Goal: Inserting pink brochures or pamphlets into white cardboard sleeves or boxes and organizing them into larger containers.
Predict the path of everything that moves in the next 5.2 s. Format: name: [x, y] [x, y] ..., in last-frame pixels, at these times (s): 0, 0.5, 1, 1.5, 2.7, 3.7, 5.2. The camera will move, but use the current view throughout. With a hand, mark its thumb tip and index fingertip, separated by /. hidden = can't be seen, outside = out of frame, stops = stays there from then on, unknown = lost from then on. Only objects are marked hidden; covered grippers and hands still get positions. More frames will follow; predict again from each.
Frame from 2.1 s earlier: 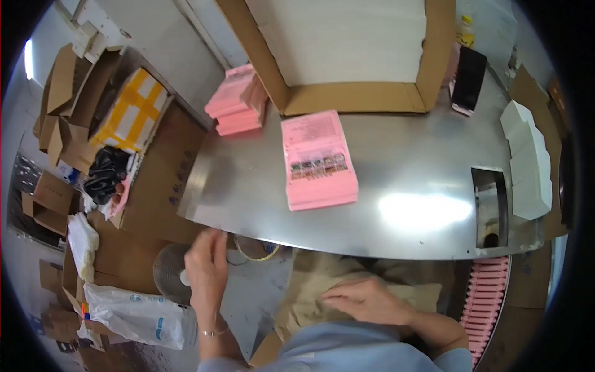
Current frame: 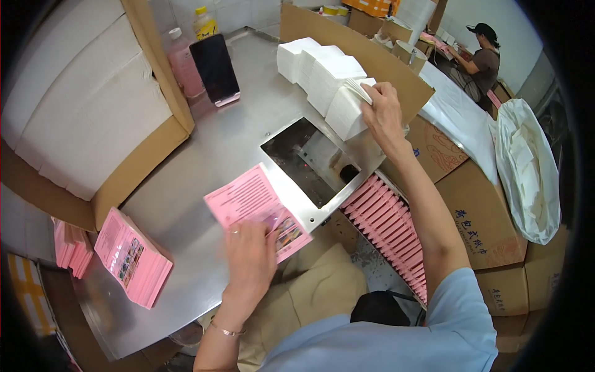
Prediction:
pink printed sleeve: [258, 216] [250, 193] [267, 207] [270, 200] hidden hidden hidden
pink printed sleeve: [119, 249] [119, 249] [119, 249] [119, 249] [252, 213] [277, 212] [342, 178]
pink printed sleeve: hidden hidden hidden hidden [123, 253] [123, 253] [252, 197]
folded white tissues: hidden hidden [361, 88] [282, 210] hidden hidden hidden
left hand: [273, 237]/[269, 232] [283, 235]/[256, 194] [280, 236]/[255, 212] [278, 244]/[263, 194] [245, 242]/[236, 228] [283, 237]/[266, 214] [276, 235]/[282, 211]
right hand: [362, 104]/[360, 97] [268, 215]/[265, 211] [355, 106]/[359, 105] [281, 227]/[268, 215] [355, 116]/[350, 99] [354, 112]/[354, 108] [356, 112]/[357, 100]

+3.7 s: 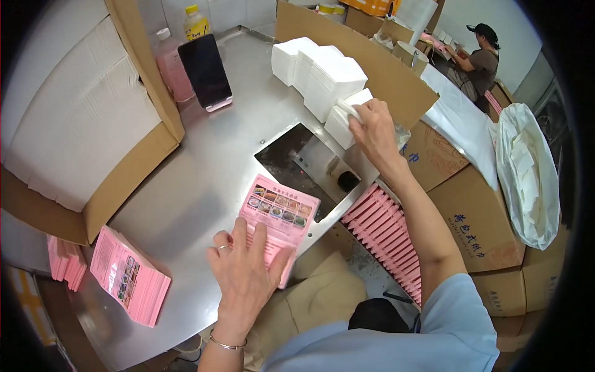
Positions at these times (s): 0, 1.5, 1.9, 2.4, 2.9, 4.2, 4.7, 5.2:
pink printed sleeve: [272, 226] [340, 189] hidden hidden hidden hidden hidden hidden
pink printed sleeve: [117, 268] [246, 210] [247, 215] [250, 218] [254, 219] [262, 203] [325, 167] [325, 167]
pink printed sleeve: hidden [118, 271] [118, 271] [118, 271] [118, 271] [118, 271] [116, 264] [234, 224]
folded white tissues: hidden [355, 107] [356, 104] [355, 106] [264, 240] hidden hidden hidden
left hand: [279, 250]/[261, 228] [272, 249]/[278, 224] [243, 232]/[240, 211] [252, 240]/[252, 222] [278, 263]/[251, 220] [286, 259]/[270, 214] [118, 292]/[107, 282] [254, 244]/[248, 232]
right hand: [352, 118]/[353, 114] [355, 117]/[355, 105] [355, 117]/[361, 116] [355, 119]/[355, 112] [280, 257]/[265, 248] [274, 216]/[263, 202] [346, 127]/[351, 121] [355, 126]/[353, 119]

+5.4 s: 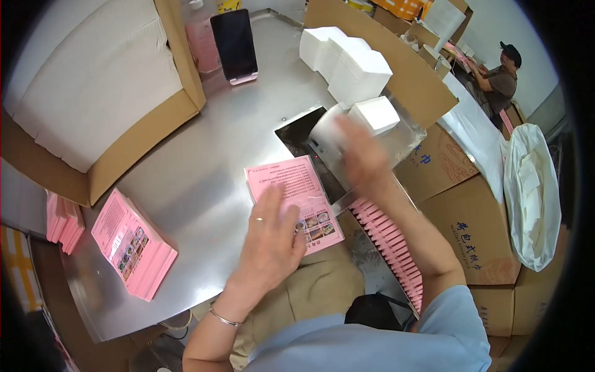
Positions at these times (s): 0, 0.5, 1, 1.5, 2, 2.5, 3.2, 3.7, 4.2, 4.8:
pink printed sleeve: [293, 205] [271, 203] [291, 201] [297, 167] [344, 156] hidden hidden hidden hidden hidden
pink printed sleeve: [121, 236] [121, 236] [121, 236] [121, 236] [120, 227] [249, 207] [274, 191] [298, 195] [299, 206] [315, 155]
folded white tissues: [377, 113] [377, 113] [377, 108] [295, 161] hidden hidden hidden hidden hidden hidden
folded white tissues: hidden hidden hidden hidden hidden hidden [376, 116] [374, 116] [309, 176] hidden
left hand: [293, 232]/[288, 208] [283, 229]/[265, 191] [296, 229]/[282, 202] [282, 228]/[279, 185] [123, 252]/[120, 243] [252, 226]/[244, 215] [295, 227]/[275, 182] [305, 222]/[284, 199] [292, 235]/[283, 198] [172, 234]/[160, 217]
right hand: [347, 163]/[341, 135] [321, 178]/[321, 163] [376, 126]/[373, 110] [300, 167]/[295, 155] [365, 126]/[371, 126] [368, 126]/[370, 124] [290, 204]/[285, 193] [366, 128]/[370, 130] [329, 197]/[318, 178] [333, 158]/[341, 156]

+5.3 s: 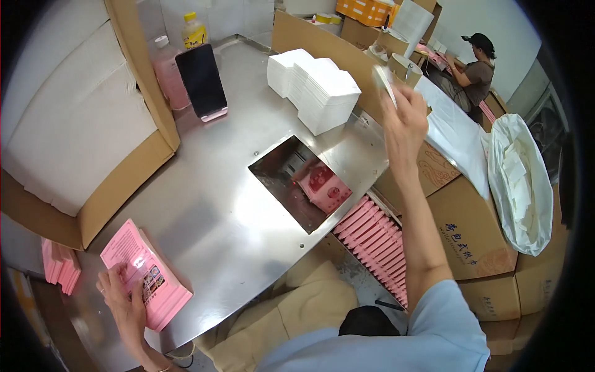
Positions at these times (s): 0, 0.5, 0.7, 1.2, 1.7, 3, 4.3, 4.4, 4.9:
pink printed sleeve: [134, 263] [134, 260] [186, 243] [256, 219] [259, 226] [260, 215] hidden hidden hidden
pink printed sleeve: hidden hidden [132, 265] [132, 265] [132, 265] [132, 265] [260, 236] [261, 235] [271, 236]
folded white tissues: [384, 85] [335, 84] [329, 84] hidden hidden hidden hidden hidden hidden
stack of white tissues: [328, 101] [328, 101] [328, 101] [328, 101] [319, 113] [340, 139] stops
left hand: [134, 284]/[120, 267] [139, 282]/[134, 276] [192, 271]/[190, 266] [281, 264]/[252, 223] [275, 252]/[253, 226] [276, 256]/[268, 214] [266, 252]/[260, 246] [266, 251]/[261, 245] [274, 257]/[268, 243]
right hand: [372, 105]/[373, 93] [324, 97]/[328, 96] [326, 96]/[327, 92] [265, 240]/[261, 231] [315, 119]/[324, 98] [272, 224]/[263, 211] [345, 131]/[346, 123] [345, 133]/[346, 124] [347, 145]/[341, 123]

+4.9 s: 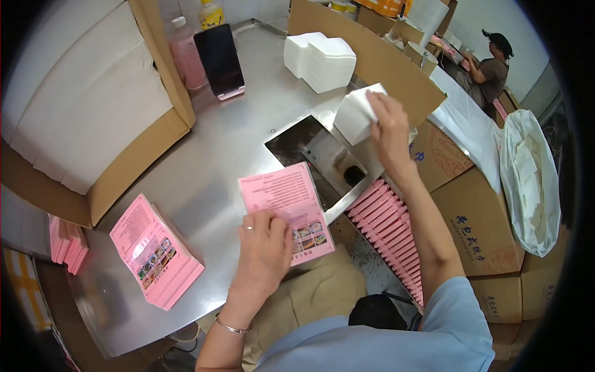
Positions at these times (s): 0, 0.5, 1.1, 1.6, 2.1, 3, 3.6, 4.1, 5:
pink printed sleeve: [286, 214] [265, 218] [286, 209] [295, 217] [294, 178] hidden hidden hidden hidden
pink printed sleeve: [143, 244] [143, 244] [143, 244] [143, 244] [143, 244] [293, 212] [277, 203] [284, 218] [334, 161]
pink printed sleeve: hidden hidden hidden hidden hidden [142, 245] [142, 245] [142, 245] [138, 233]
folded white tissues: hidden hidden hidden hidden hidden hidden [365, 107] [296, 182] hidden
left hand: [287, 237]/[283, 223] [291, 231]/[268, 199] [301, 234]/[271, 211] [302, 239]/[284, 218] [278, 241]/[273, 198] [291, 252]/[281, 217] [292, 227]/[268, 199] [284, 245]/[266, 209] [154, 256]/[149, 248]
right hand: [365, 127]/[360, 106] [291, 220]/[278, 208] [364, 116]/[366, 109] [375, 122]/[371, 102] [296, 174]/[292, 168] [311, 232]/[300, 212] [357, 123]/[365, 116] [315, 214]/[297, 193] [355, 121]/[359, 118]

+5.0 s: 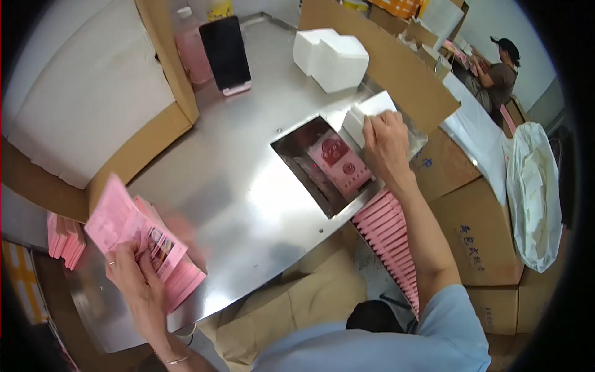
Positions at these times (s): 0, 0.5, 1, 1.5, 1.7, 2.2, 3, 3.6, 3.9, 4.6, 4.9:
pink printed sleeve: [135, 232] [263, 214] [272, 185] [266, 214] [284, 210] [273, 171] [344, 168] hidden hidden hidden hidden
pink printed sleeve: hidden [140, 247] [140, 247] [140, 247] [140, 247] [140, 247] [258, 213] [269, 216] [270, 213] [289, 221] [283, 173]
folded white tissues: hidden hidden hidden hidden hidden hidden [370, 113] [275, 195] hidden hidden hidden
folded white tissues: hidden hidden hidden hidden hidden hidden hidden hidden [370, 115] [300, 194] hidden
left hand: [151, 256]/[146, 249] [264, 242]/[265, 229] [304, 238]/[269, 192] [286, 230]/[259, 209] [292, 238]/[270, 213] [284, 238]/[276, 184] [258, 242]/[254, 224] [287, 241]/[267, 204] [289, 233]/[267, 206] [287, 248]/[273, 213] [278, 243]/[272, 196]
right hand: [364, 123]/[368, 120] [371, 124]/[370, 116] [284, 214]/[279, 204] [362, 126]/[367, 125] [373, 128]/[369, 115] [281, 188]/[277, 177] [370, 128]/[368, 114] [313, 191]/[309, 175] [362, 130]/[367, 131] [324, 222]/[310, 204] [285, 183]/[278, 173]

